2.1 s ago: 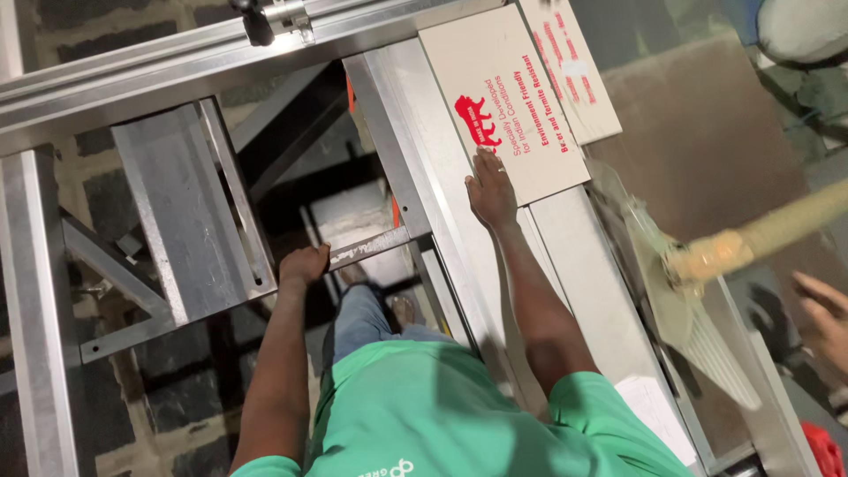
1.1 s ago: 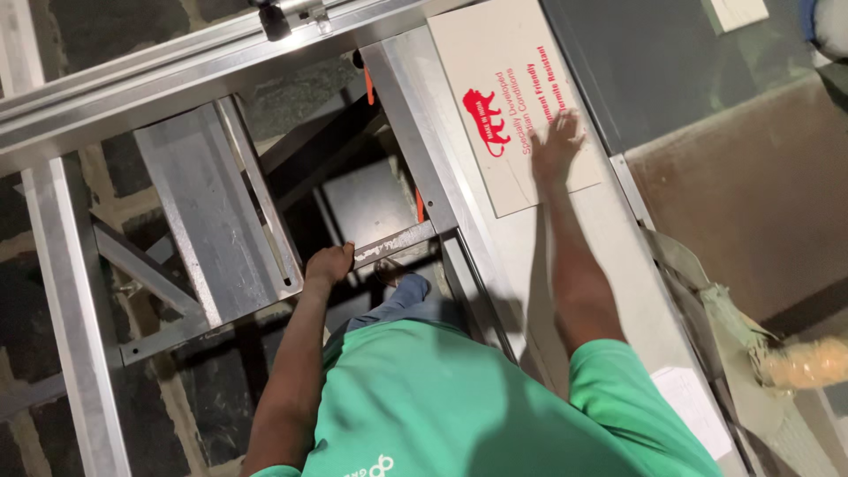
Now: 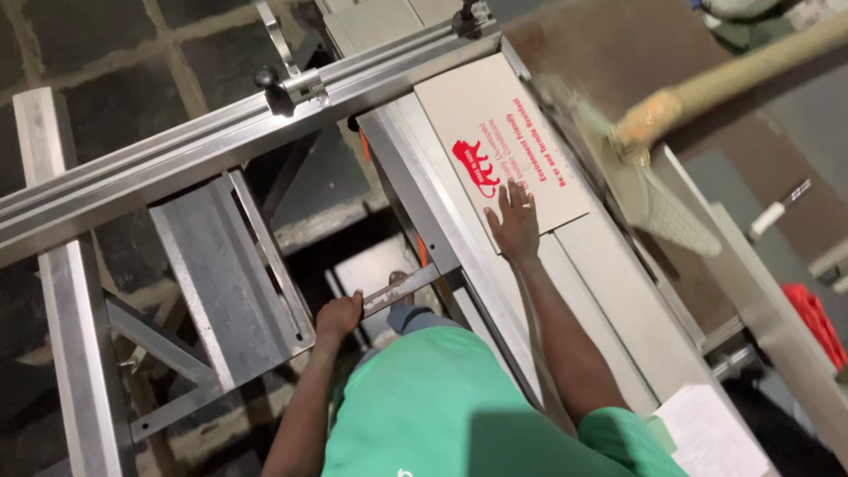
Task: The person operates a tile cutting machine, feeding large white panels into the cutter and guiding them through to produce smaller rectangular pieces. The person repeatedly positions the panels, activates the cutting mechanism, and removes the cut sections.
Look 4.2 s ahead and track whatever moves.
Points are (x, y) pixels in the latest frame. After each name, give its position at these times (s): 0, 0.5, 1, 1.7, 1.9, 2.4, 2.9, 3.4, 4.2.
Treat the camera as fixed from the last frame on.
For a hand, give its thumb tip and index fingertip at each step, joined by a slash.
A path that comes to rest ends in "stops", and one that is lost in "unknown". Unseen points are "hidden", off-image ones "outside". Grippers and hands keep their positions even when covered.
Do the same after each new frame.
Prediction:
white panel with red lion logo: (502, 151) (498, 140) (487, 138) (512, 133) (518, 132) (513, 133) (516, 135) (520, 136) (523, 139)
metal sliding saw table with fence and handle frame: (530, 285) (528, 283) (521, 268) (487, 257) (484, 260) (484, 260) (484, 260) (484, 258) (491, 252)
left hand: (356, 291)/(350, 310) (383, 305)/(365, 287) (393, 279)/(379, 289) (375, 290)/(364, 297) (375, 290)/(364, 297) (375, 289)/(363, 295) (373, 292)/(360, 298) (373, 295)/(360, 301) (381, 287)/(368, 291)
right hand: (485, 210)/(502, 186) (484, 209)/(504, 183) (463, 217)/(473, 194) (502, 198)/(502, 180) (508, 204)/(496, 185) (504, 200)/(491, 185) stops

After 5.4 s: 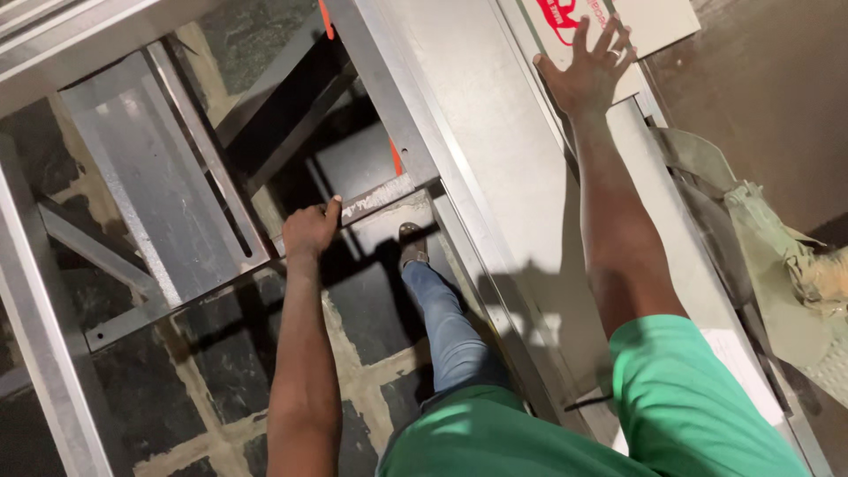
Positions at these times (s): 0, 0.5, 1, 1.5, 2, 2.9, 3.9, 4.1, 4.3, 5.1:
white panel with red lion logo: (583, 27) (556, 46) (537, 28) (544, 14) (541, 27) (538, 28) (541, 24) (541, 27) (539, 21) outside
metal sliding saw table with fence and handle frame: (530, 166) (543, 180) (539, 167) (539, 167) (521, 174) (523, 162) (517, 159) stops
left hand: (335, 199)/(328, 214) (335, 197)/(324, 211) (338, 189)/(331, 196) (483, 122)/(470, 87) (465, 71)/(451, 31) (461, 75)/(445, 35) (464, 72)/(447, 32) (483, 89)/(462, 35) (554, 116)/(512, 47) (590, 2)/outside
right hand: (536, 59)/(585, 17) (529, 101)/(572, 61) (554, 161)/(576, 137) (567, 170)/(593, 151) (567, 176)/(593, 159) (563, 161)/(587, 140) (571, 154)/(586, 140) (571, 155)/(592, 142) (578, 159)/(618, 151) (590, 65)/(619, 64)

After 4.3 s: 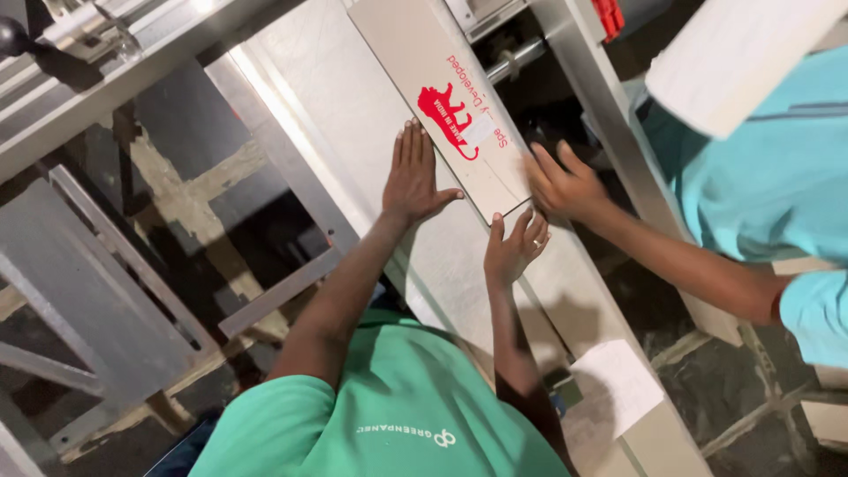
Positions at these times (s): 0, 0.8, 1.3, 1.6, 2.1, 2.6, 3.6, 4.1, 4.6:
white panel with red lion logo: (444, 99) outside outside outside hidden hidden hidden hidden hidden
left hand: (466, 194)/(420, 129) (489, 81)/(452, 25) (465, 31)/outside (468, 17)/outside (444, 167)/(432, 125) (424, 288)/(419, 245) (431, 297)/(432, 254) (430, 298)/(429, 263) (428, 304)/(430, 270)
right hand: (495, 219)/(529, 210) (500, 125)/(526, 124) (469, 29)/(480, 10) (435, 172)/(447, 147) (436, 220)/(449, 198) (456, 263)/(468, 246) (464, 384)/(480, 369) (448, 409)/(478, 394) (441, 406)/(476, 389)

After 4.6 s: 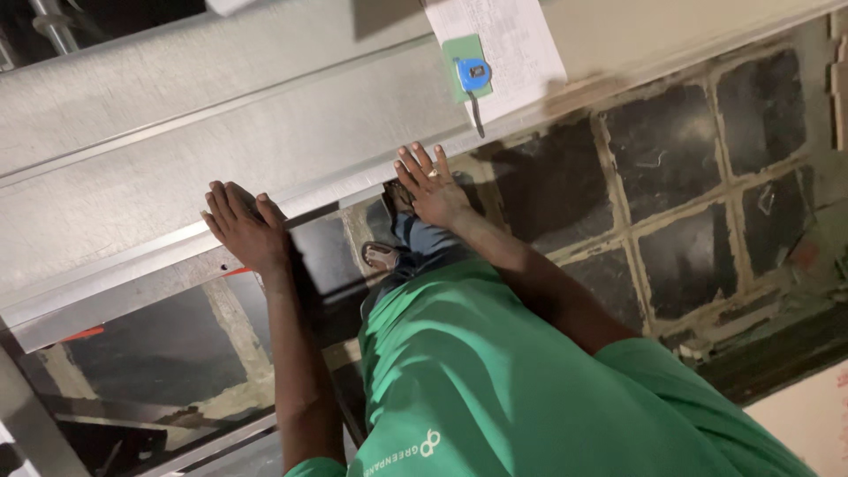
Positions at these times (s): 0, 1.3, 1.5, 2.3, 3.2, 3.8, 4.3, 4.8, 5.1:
left hand: (257, 195)/(226, 185) (417, 189)/(434, 143) (419, 189)/(436, 145) (420, 188)/(434, 139) (420, 184)/(433, 135) (403, 181)/(414, 130) (432, 171)/(433, 123) (415, 175)/(423, 121) (413, 180)/(420, 126)
right hand: (411, 203)/(396, 162) outside outside (539, 293)/(529, 289) (510, 241)/(502, 248) (526, 232)/(529, 238) (537, 220)/(536, 225) (528, 220)/(524, 220) (528, 213)/(524, 209)

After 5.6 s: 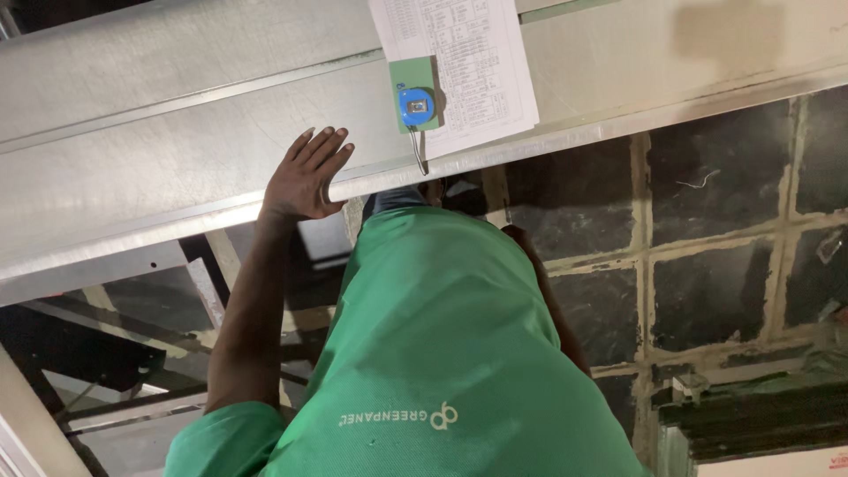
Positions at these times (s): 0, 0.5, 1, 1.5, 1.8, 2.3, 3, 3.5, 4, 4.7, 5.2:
left hand: (343, 202)/(349, 146) (344, 196)/(347, 147) (346, 199)/(346, 144) (425, 198)/(427, 193) (516, 204)/(525, 201) (630, 131)/(678, 81) (661, 153)/(699, 107) (406, 272)/(399, 268) (362, 293)/(353, 287) (418, 308)/(413, 300) (405, 285)/(399, 281)
right hand: (493, 233)/(491, 229) (497, 232)/(495, 227) (495, 234)/(492, 229) (495, 249)/(497, 246) (517, 271)/(513, 270) (589, 296)/(577, 296) (652, 244)/(646, 243) (575, 236)/(555, 226) (504, 84)/(502, 93) (502, 64)/(502, 74) (502, 70)/(501, 80)

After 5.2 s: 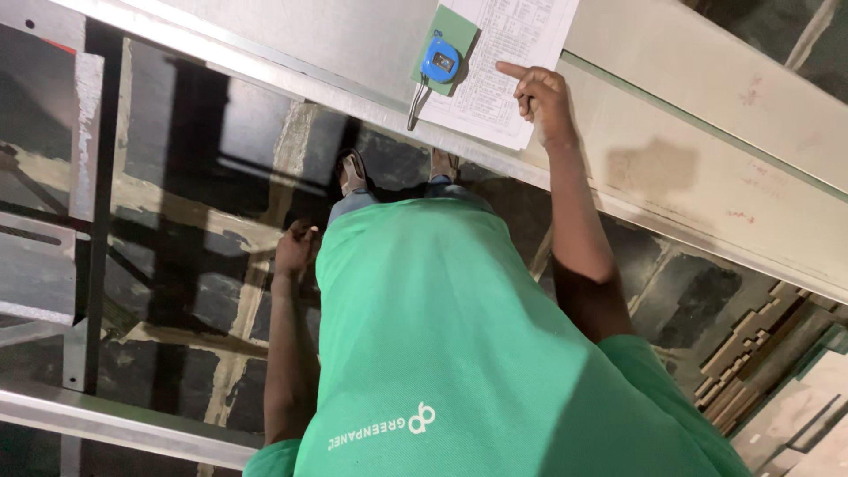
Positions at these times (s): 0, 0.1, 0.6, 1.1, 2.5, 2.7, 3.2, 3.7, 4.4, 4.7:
left hand: (316, 229)/(310, 221) (313, 227)/(307, 220) (324, 237)/(319, 232) (322, 232)/(314, 225) (358, 170)/(345, 188) outside outside outside outside outside
right hand: (527, 87)/(521, 95) (529, 84)/(522, 95) (527, 85)/(523, 93) (528, 87)/(524, 96) (451, 200)/(440, 204) (498, 70)/(469, 79) outside outside outside outside

